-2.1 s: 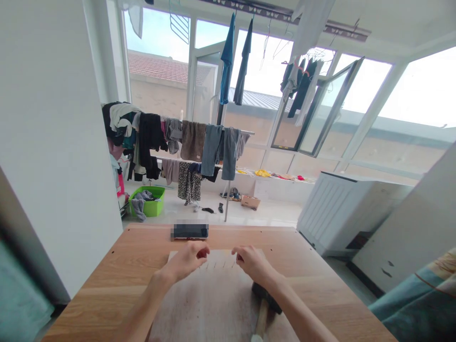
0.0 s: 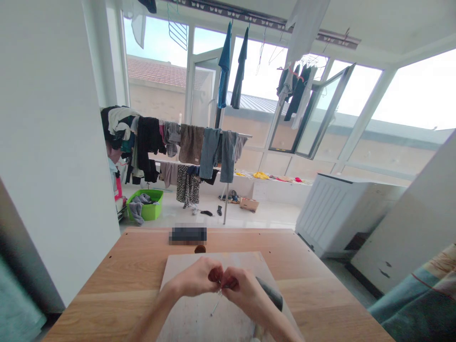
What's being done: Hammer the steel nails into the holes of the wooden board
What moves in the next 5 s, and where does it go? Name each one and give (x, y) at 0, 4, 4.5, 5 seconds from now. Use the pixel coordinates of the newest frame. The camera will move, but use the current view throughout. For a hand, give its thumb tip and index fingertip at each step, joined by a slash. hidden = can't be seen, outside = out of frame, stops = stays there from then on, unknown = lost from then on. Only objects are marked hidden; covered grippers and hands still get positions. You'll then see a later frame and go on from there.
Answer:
bunch of steel nails: (219, 291) (208, 321) (209, 320) (219, 338)
left hand: (217, 292)/(220, 288) outside/(183, 329) (200, 328)/(210, 316) outside/(206, 329)

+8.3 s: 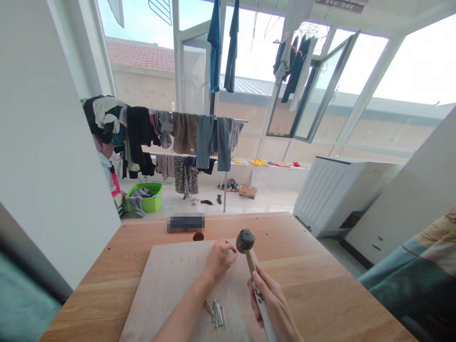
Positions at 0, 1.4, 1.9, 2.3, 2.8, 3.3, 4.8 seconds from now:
black rubber mallet with wooden handle: (249, 253) (256, 266) (257, 270) (255, 253) (247, 254) (247, 254) (252, 269)
left hand: (234, 254)/(239, 256) (235, 254)/(238, 256) (235, 255)/(237, 256) (236, 255)/(238, 256) (235, 254)/(239, 256) (235, 255)/(238, 256) (212, 328)/(226, 314)
right hand: (252, 270)/(249, 282) (259, 292)/(254, 283) (260, 295)/(260, 283) (255, 273)/(255, 266) (250, 270)/(250, 261) (250, 270)/(249, 262) (256, 285)/(254, 279)

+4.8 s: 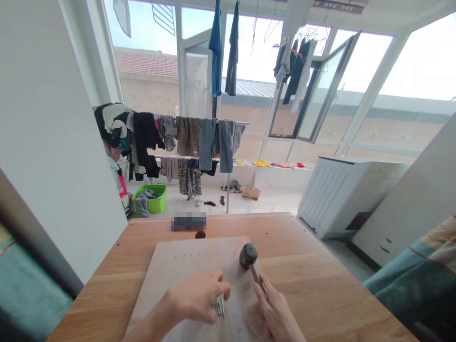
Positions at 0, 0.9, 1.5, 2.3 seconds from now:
steel nail: hidden hidden (215, 275) (224, 248)
left hand: (212, 317)/(225, 305) (216, 311)/(221, 307) (214, 282)/(228, 279) (226, 248)/(231, 247)

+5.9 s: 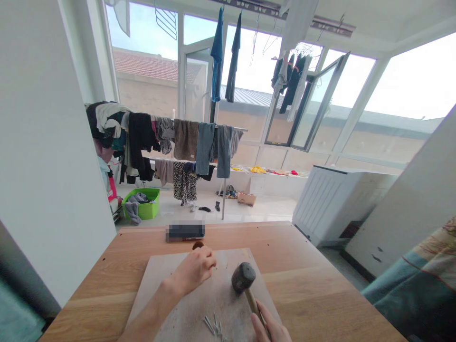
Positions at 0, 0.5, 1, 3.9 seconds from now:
left hand: (209, 269)/(214, 272) (216, 269)/(222, 269) (217, 268)/(221, 258) (204, 270)/(210, 260)

